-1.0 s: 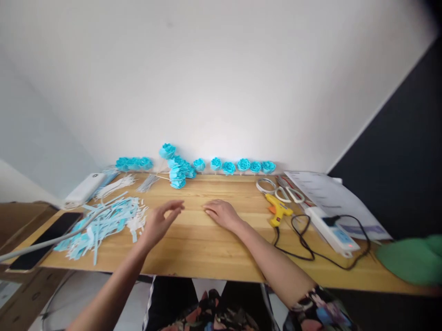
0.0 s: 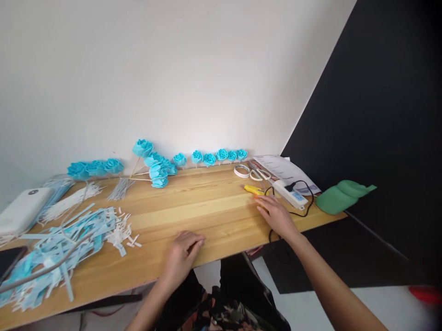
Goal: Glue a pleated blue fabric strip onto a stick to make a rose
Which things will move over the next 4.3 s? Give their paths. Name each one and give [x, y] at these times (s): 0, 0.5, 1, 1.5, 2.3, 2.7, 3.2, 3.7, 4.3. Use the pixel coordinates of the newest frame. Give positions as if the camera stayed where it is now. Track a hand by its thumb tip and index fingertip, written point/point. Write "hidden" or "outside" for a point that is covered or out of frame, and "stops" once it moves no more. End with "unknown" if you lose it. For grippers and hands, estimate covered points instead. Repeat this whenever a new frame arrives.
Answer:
white power bank: [24, 211] [24, 211] [24, 211] [24, 211] [24, 211] [24, 208] [35, 199] [47, 196] [62, 214]
left hand: [202, 240]/[206, 242] [201, 240]/[205, 242] [197, 238]/[200, 237] [196, 236]/[199, 236] outside [8, 218]/[6, 212] [45, 202]/[21, 195] [55, 200]/[40, 193] [45, 200]/[38, 201]
right hand: [260, 205]/[252, 199] [258, 206]/[252, 197] [266, 181]/[263, 178] [259, 177]/[256, 171] [208, 194]/[207, 199] [206, 195]/[205, 197] [205, 195]/[203, 194] stops

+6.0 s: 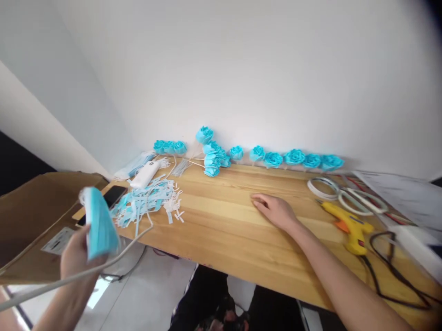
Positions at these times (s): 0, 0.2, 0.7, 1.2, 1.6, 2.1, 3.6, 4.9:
stack of blue face masks: [154, 158] [170, 163] [228, 184] [261, 194] [259, 194] [259, 202] [268, 207] [261, 203]
right hand: [256, 202]/[251, 198] [256, 202]/[251, 198] [269, 189]/[258, 187] [271, 193]/[265, 188] [267, 194]/[262, 191] [271, 189]/[269, 188] [279, 185]/[279, 181] [272, 189]/[271, 185]

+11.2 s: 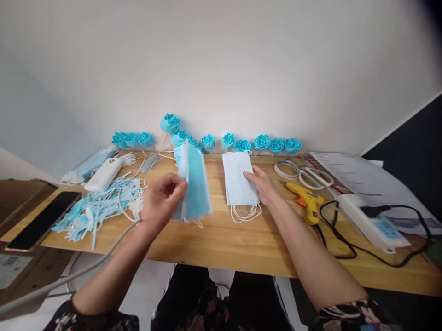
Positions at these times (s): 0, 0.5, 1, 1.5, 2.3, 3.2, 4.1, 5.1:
stack of blue face masks: [240, 178] [238, 182] [242, 169] [203, 161] [204, 167] [218, 179] [226, 187] [219, 200]
blue face mask: [193, 182] [219, 196] [212, 200] [212, 200] [230, 186] [222, 213] stops
left hand: [192, 185]/[188, 196] [205, 170]/[207, 167] [211, 173]/[214, 170] [197, 163]/[203, 163] [198, 164]/[204, 161] [214, 175]/[219, 170] [221, 190]/[224, 187] [218, 197]/[219, 199]
right hand: [243, 173]/[243, 168] [240, 178]/[238, 166] [246, 171]/[244, 164] [236, 174]/[230, 165] [238, 179]/[238, 169] [224, 184]/[223, 180] [248, 162]/[236, 154] [237, 177]/[235, 164]

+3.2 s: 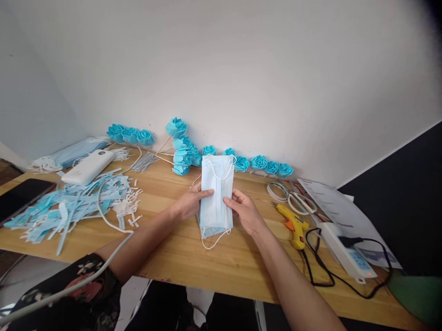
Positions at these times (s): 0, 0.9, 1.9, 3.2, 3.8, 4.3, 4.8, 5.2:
stack of blue face masks: [217, 191] [227, 201] [217, 214] [215, 202] [222, 198] [212, 189] [197, 172] [203, 178]
blue face mask: [215, 230] [215, 230] [215, 230] [215, 230] [215, 230] [215, 230] [223, 214] [248, 185]
left hand: [215, 187]/[219, 182] [222, 203]/[223, 200] [217, 210]/[216, 212] [212, 197]/[210, 199] [217, 200]/[212, 208] [207, 185]/[205, 185] [193, 173]/[192, 167] [200, 179]/[200, 172]
right hand: [224, 197]/[222, 193] [253, 181]/[243, 170] [238, 192]/[237, 179] [249, 185]/[251, 169] [240, 194]/[238, 195] [257, 180]/[248, 179] [226, 203]/[226, 206] [252, 183]/[254, 171]

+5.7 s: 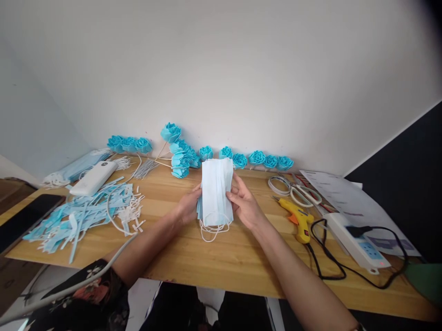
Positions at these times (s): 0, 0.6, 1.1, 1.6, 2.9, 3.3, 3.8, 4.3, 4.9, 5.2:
stack of blue face masks: [215, 192] [210, 183] [209, 190] [214, 211] [219, 205] [226, 190] [221, 193] [215, 196] [211, 191] [222, 179]
left hand: [211, 188]/[214, 182] [207, 184]/[207, 178] [206, 184]/[208, 177] [217, 204]/[222, 196] [212, 200]/[215, 197] [214, 197]/[219, 183] [217, 203]/[219, 175] [214, 199]/[215, 196] [211, 193]/[212, 190] [215, 196]/[214, 190]
right hand: [226, 192]/[229, 171] [214, 202]/[227, 177] [236, 182]/[241, 165] [232, 192]/[236, 169] [250, 170]/[244, 149] [228, 158]/[219, 145] [221, 160]/[211, 149] [212, 156]/[205, 140] [209, 187]/[206, 180] [222, 174]/[226, 170]

